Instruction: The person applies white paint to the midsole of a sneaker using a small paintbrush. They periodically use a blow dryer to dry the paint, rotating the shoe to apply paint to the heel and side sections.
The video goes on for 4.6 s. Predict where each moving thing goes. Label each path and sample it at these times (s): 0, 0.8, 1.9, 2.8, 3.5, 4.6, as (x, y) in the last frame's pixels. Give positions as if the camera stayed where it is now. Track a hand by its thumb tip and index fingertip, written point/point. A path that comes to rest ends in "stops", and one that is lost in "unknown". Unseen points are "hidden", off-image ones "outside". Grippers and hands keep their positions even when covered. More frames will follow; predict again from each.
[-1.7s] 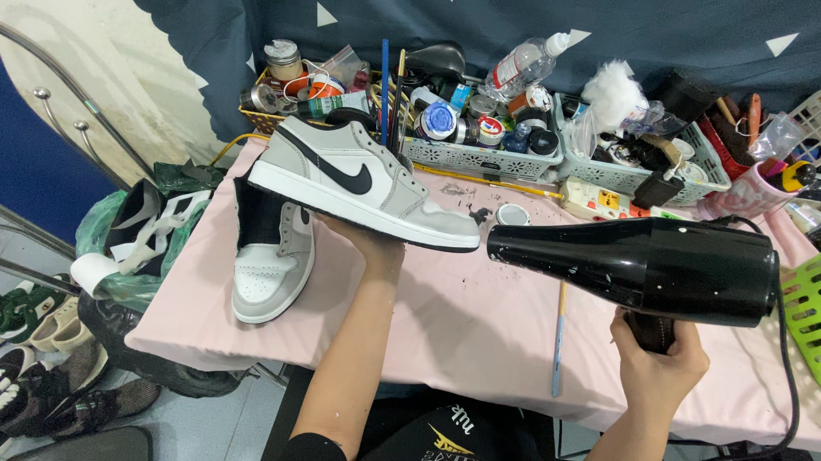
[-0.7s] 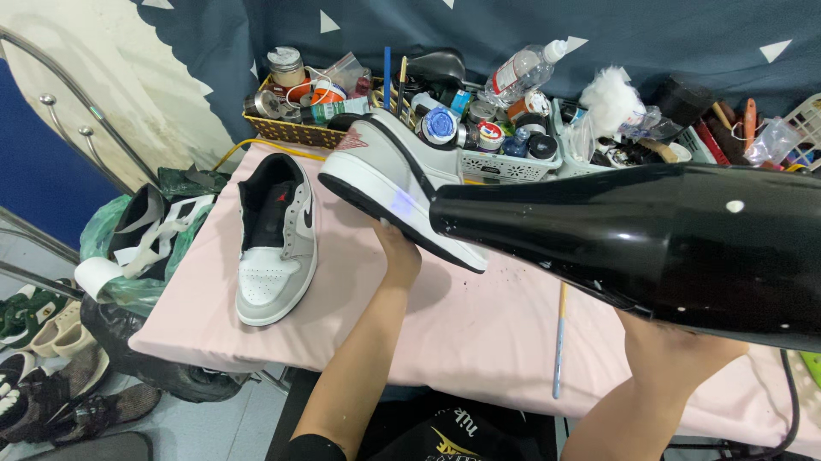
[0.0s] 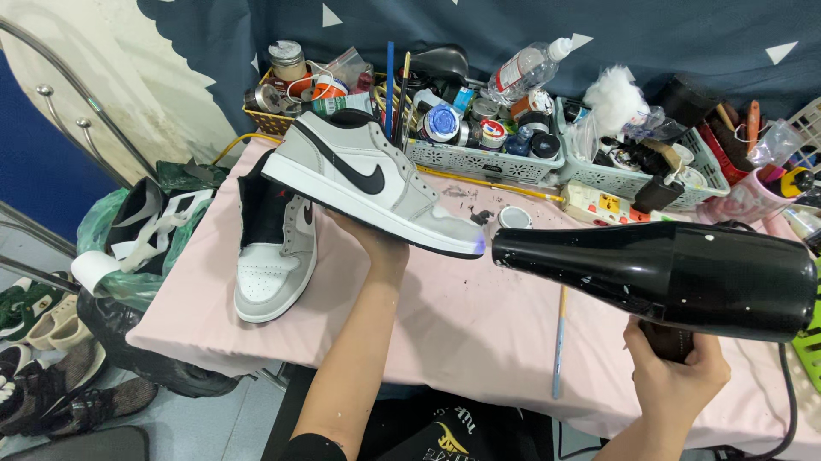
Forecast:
grey and white sneaker with black swoosh: (369, 187) (369, 188) (368, 188) (371, 188) (371, 187) (412, 179)
black blow dryer: (667, 278) (657, 278) (651, 278) (662, 278) (656, 280) (664, 204)
left hand: (327, 205)/(344, 177) (325, 208)/(342, 177) (321, 213)/(339, 177) (328, 212)/(341, 177) (328, 212)/(346, 179) (398, 214)/(379, 194)
right hand: (634, 319)/(652, 317) (626, 321)/(644, 315) (620, 320)/(639, 312) (624, 319)/(643, 312) (622, 318)/(639, 312) (620, 254)/(661, 253)

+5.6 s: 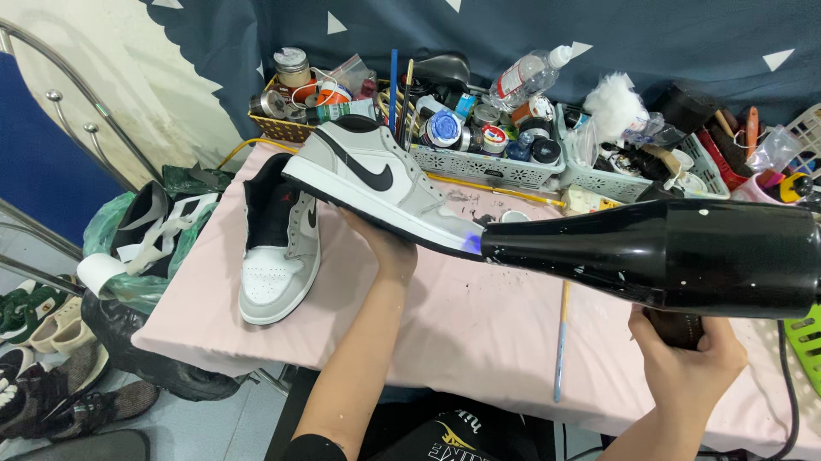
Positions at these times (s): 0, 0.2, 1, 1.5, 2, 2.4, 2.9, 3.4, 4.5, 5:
grey and white sneaker with black swoosh: (380, 187) (380, 189) (377, 193) (379, 189) (393, 185) (401, 163) (375, 184) (370, 189) (377, 197) (400, 205)
black blow dryer: (667, 259) (668, 264) (667, 274) (655, 274) (646, 237) (643, 196) (642, 226) (660, 248) (690, 281) (690, 281)
left hand: (339, 211)/(361, 179) (334, 211)/(352, 180) (339, 211)/(366, 177) (346, 218)/(361, 186) (383, 217)/(371, 200) (400, 218)/(383, 199) (341, 214)/(350, 186) (327, 216)/(347, 180) (337, 223)/(365, 181) (397, 236)/(398, 213)
right hand: (641, 307)/(663, 298) (640, 311)/(661, 306) (628, 319)/(649, 310) (626, 316)/(647, 310) (617, 285)/(646, 286) (599, 247)/(640, 251) (619, 279)/(644, 273) (637, 294)/(657, 289) (660, 305)/(691, 286) (530, 267)/(458, 261)

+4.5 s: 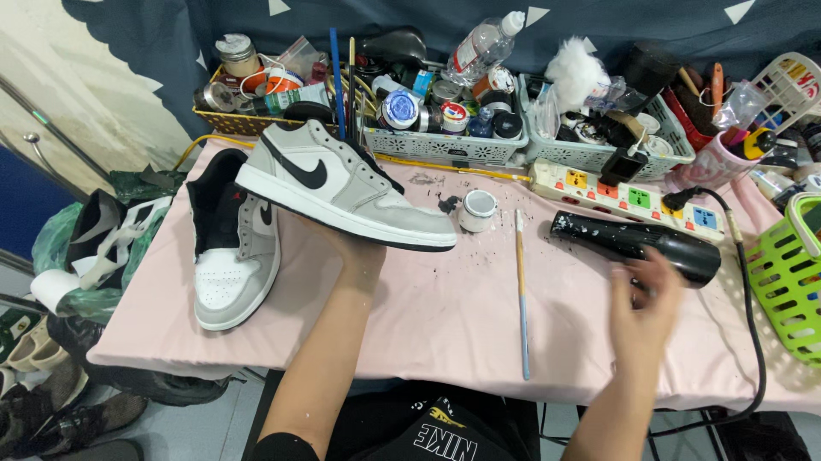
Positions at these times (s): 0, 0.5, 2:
grey and white sneaker with black swoosh: (336, 187) (365, 192) (464, 231)
left hand: (293, 218)/(323, 171) (364, 225)/(365, 200) (475, 266)/(457, 184)
right hand: (628, 276)/(658, 255) (493, 249)/(422, 248) (442, 266)/(488, 238)

